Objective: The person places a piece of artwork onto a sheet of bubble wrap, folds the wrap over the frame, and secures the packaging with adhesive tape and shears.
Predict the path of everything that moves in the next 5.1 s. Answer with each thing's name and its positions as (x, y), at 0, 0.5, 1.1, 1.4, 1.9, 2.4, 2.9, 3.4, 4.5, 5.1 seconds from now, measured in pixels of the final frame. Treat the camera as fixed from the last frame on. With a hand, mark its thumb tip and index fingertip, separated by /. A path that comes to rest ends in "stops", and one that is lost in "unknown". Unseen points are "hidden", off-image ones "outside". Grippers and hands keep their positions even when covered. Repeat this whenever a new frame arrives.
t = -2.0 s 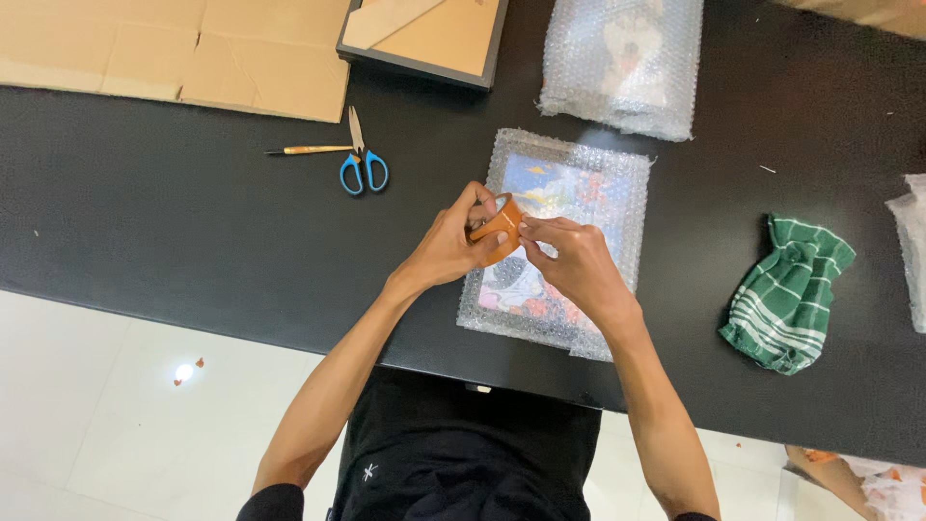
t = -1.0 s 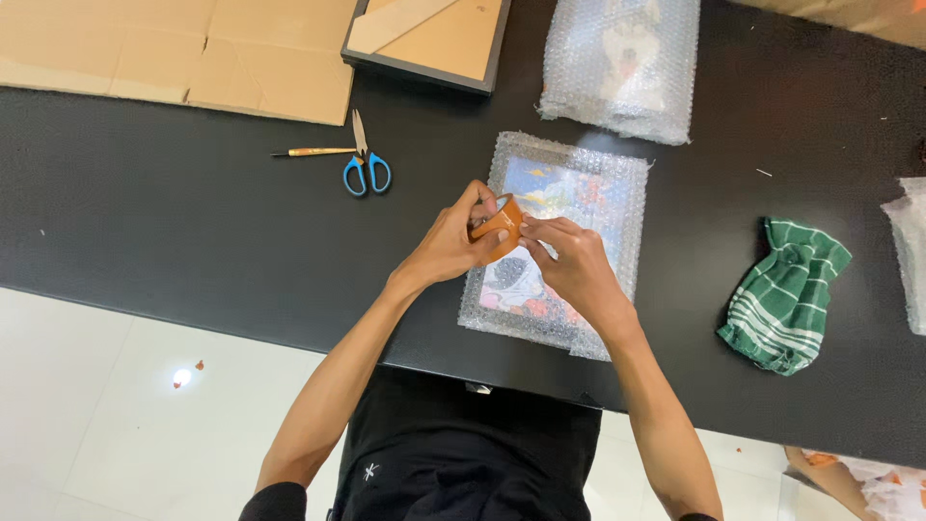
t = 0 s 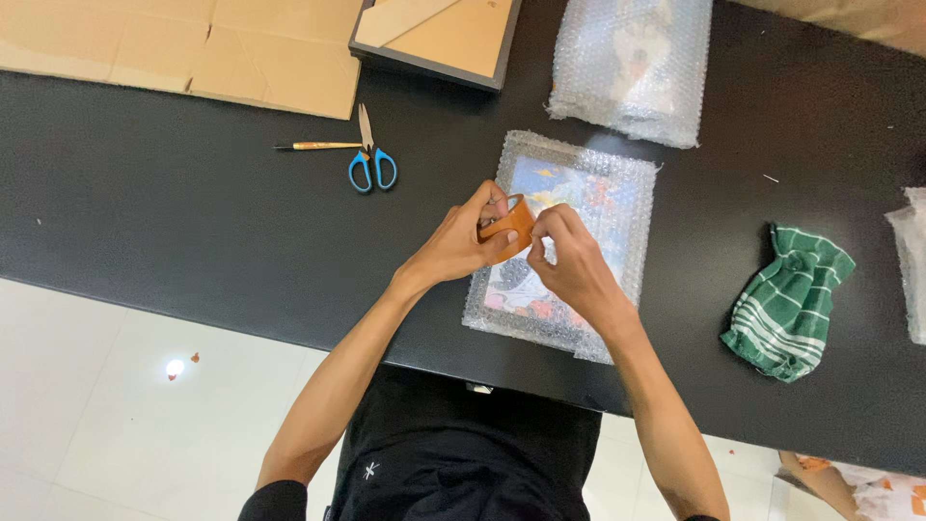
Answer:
brown packing tape roll: (506, 229) (506, 228) (509, 226) (510, 227) (499, 234) (499, 250) (490, 261) stops
left hand: (514, 237)/(507, 218) (513, 238)/(505, 219) (524, 246)/(516, 215) (524, 244)/(515, 214) (510, 250)/(502, 205) (525, 273)/(519, 224) (502, 274)/(512, 230) (504, 275)/(513, 232) (501, 278)/(513, 236) (504, 279)/(510, 240)
right hand: (542, 243)/(537, 238) (530, 237)/(532, 246) (537, 239)/(537, 243) (538, 236)/(535, 244) (530, 233)/(515, 223) (521, 248)/(511, 239) (510, 261)/(505, 257) stops

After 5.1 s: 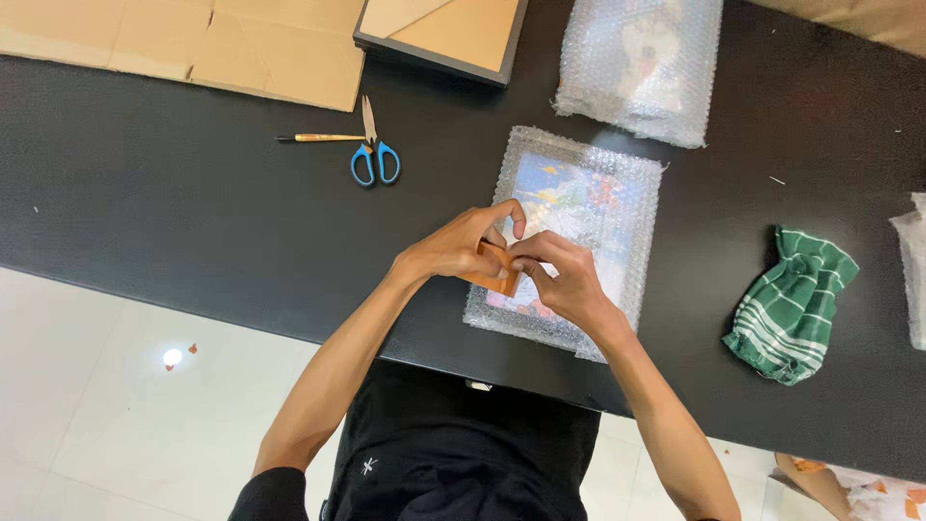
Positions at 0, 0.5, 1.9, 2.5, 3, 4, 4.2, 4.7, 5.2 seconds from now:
brown packing tape roll: (492, 265) (494, 267) (496, 268) (496, 268) (497, 267) (498, 269) (498, 270) (508, 232) (496, 216)
left hand: (509, 278)/(515, 238) (509, 279)/(517, 240) (514, 277)/(523, 243) (513, 274)/(524, 243) (517, 278)/(526, 242) (519, 281)/(528, 246) (523, 283)/(533, 247) (532, 262)/(528, 236) (524, 247)/(531, 242)
right hand: (512, 259)/(509, 258) (520, 257)/(513, 270) (529, 258)/(522, 264) (533, 268)/(527, 278) (526, 267)/(522, 266) (539, 263)/(537, 270) (540, 265)/(538, 272) (539, 246)/(541, 238) (537, 245)/(538, 248)

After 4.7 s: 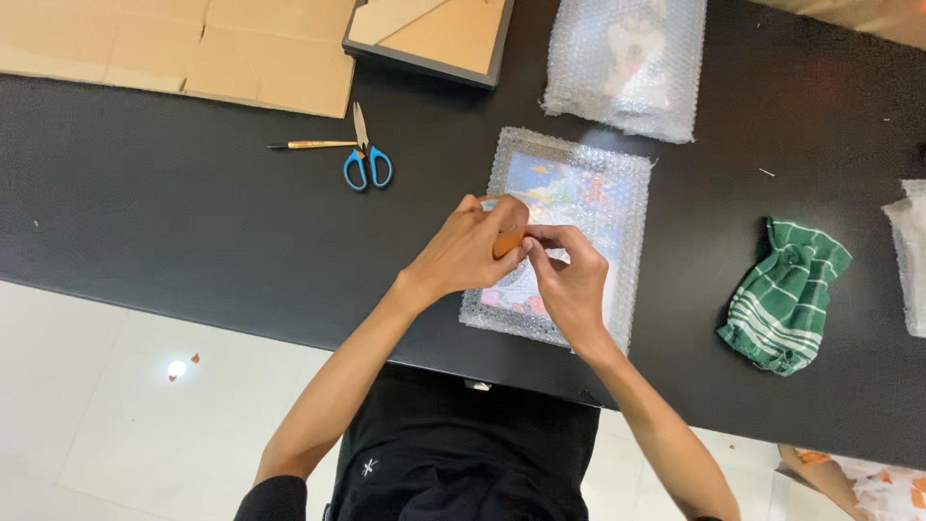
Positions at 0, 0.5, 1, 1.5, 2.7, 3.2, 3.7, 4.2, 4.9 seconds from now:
brown packing tape roll: (498, 227) (486, 213) (495, 213) (512, 212) (510, 204) (510, 203) (517, 214) (508, 207) (508, 209)
left hand: (522, 257)/(517, 230) (514, 242)/(520, 236) (529, 241)/(522, 228) (535, 257)/(522, 225) (536, 247)/(525, 220) (536, 246)/(525, 221) (533, 253)/(524, 215) (538, 249)/(533, 221) (537, 251)/(527, 230)
right hand: (529, 241)/(530, 232) (527, 240)/(528, 242) (544, 224)/(540, 221) (532, 231)/(536, 226) (560, 212)/(556, 225) (549, 221)/(547, 223) (558, 221)/(555, 225) (534, 226)/(548, 216) (570, 209)/(568, 220)

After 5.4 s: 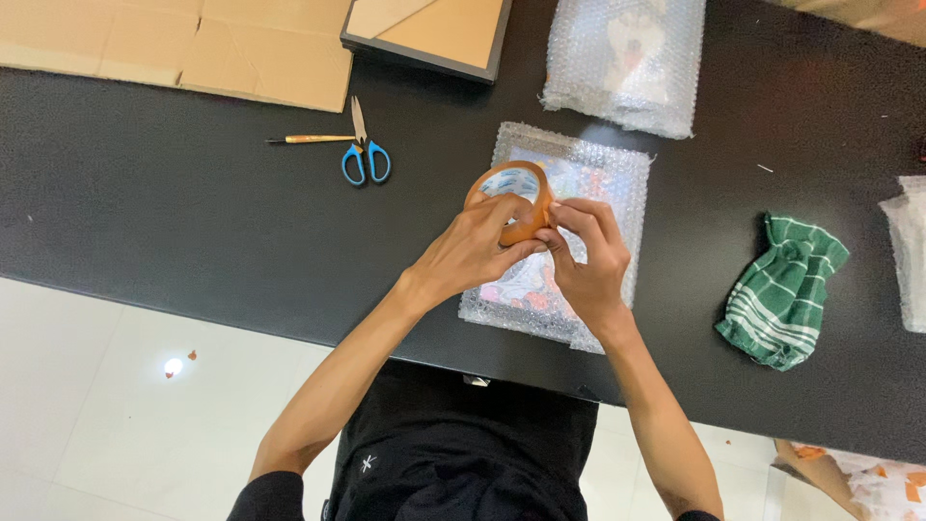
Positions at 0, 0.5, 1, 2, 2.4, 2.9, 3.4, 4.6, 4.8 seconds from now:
brown packing tape roll: (511, 201) (519, 208) (493, 235) (373, 231) (347, 234) (208, 227) (185, 219) (266, 224) (280, 226)
blue-handled scissors: (362, 142) (362, 142) (362, 142) (362, 142) (362, 142) (359, 147) (429, 144) (391, 167) (393, 173)
left hand: (539, 245)/(531, 219) (536, 255)/(530, 226) (507, 270)/(495, 234) (434, 215)/(433, 211) (398, 214)/(395, 207) (291, 191)/(284, 189) (280, 166)/(277, 169) (342, 165)/(340, 157) (347, 170)/(344, 163)
right hand: (540, 225)/(555, 208) (566, 218)/(566, 226) (552, 217)/(553, 226) (422, 207)/(426, 203) (410, 137)/(417, 141) (359, 169)/(378, 151) (436, 178)/(437, 144) (413, 195)/(395, 161) (410, 196)/(397, 165)

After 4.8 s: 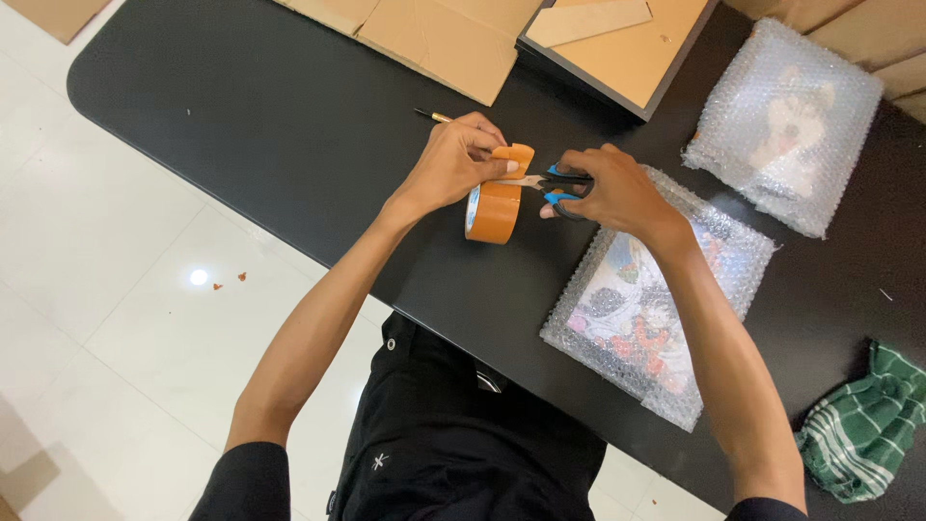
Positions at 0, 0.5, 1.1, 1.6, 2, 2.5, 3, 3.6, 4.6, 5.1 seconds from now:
brown packing tape roll: (493, 211) (491, 217) (438, 186) stops
blue-handled scissors: (541, 182) (540, 189) (534, 196) (573, 172) (551, 172) (558, 177) stops
small piece of brown tape: hidden hidden (513, 157) (498, 220) (473, 173) (471, 138) (613, 221) (689, 243) (807, 272) (776, 281)
small piece of brown tape: hidden hidden hidden hidden hidden hidden hidden (681, 239) (655, 242) (771, 258)
left hand: (512, 168)/(512, 162) (507, 175)/(508, 167) (513, 170)/(510, 163) (499, 224)/(489, 233) (470, 180)/(470, 182) (445, 142)/(463, 135) (608, 206)/(598, 213) (688, 223)/(677, 236) (680, 253)/(670, 248) (781, 290)/(775, 277)
right hand: (557, 210)/(555, 178) (554, 211)/(552, 191) (550, 215)/(548, 199) (577, 198)/(592, 178) (556, 196)/(561, 185) (482, 215)/(478, 194) (662, 193)/(614, 217) (698, 254)/(687, 257) (742, 294)/(793, 288) (777, 278)/(774, 287)

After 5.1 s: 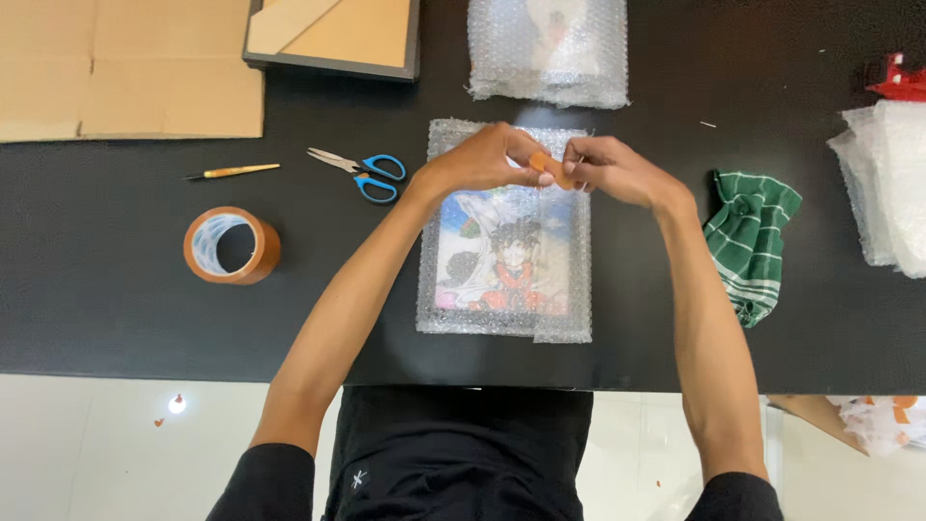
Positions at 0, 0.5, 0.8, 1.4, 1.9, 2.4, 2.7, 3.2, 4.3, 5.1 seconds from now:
small piece of brown tape: (561, 175) (553, 141) (555, 143) (540, 152) (536, 151) (536, 152) hidden hidden (543, 166) (543, 166)
small piece of brown tape: (538, 159) (530, 119) (535, 123) (525, 128) (524, 134) (524, 125) (508, 125) (515, 158) (550, 191) (541, 259)
left hand: (556, 185)/(556, 173) (546, 131)/(506, 127) (549, 134)/(530, 144) (531, 142)/(502, 130) (524, 146)/(525, 143) (520, 137)/(512, 122) (511, 139)/(503, 133) (513, 168)/(504, 158) (535, 176)/(536, 211) (531, 265)/(527, 271)
right hand: (565, 171)/(571, 178) (558, 137)/(571, 154) (586, 140)/(592, 130) (543, 151)/(581, 148) (537, 153)/(569, 156) (537, 151)/(568, 157) (524, 149)/(567, 149) (527, 168)/(531, 148) (568, 176)/(579, 169) (552, 263)/(554, 267)

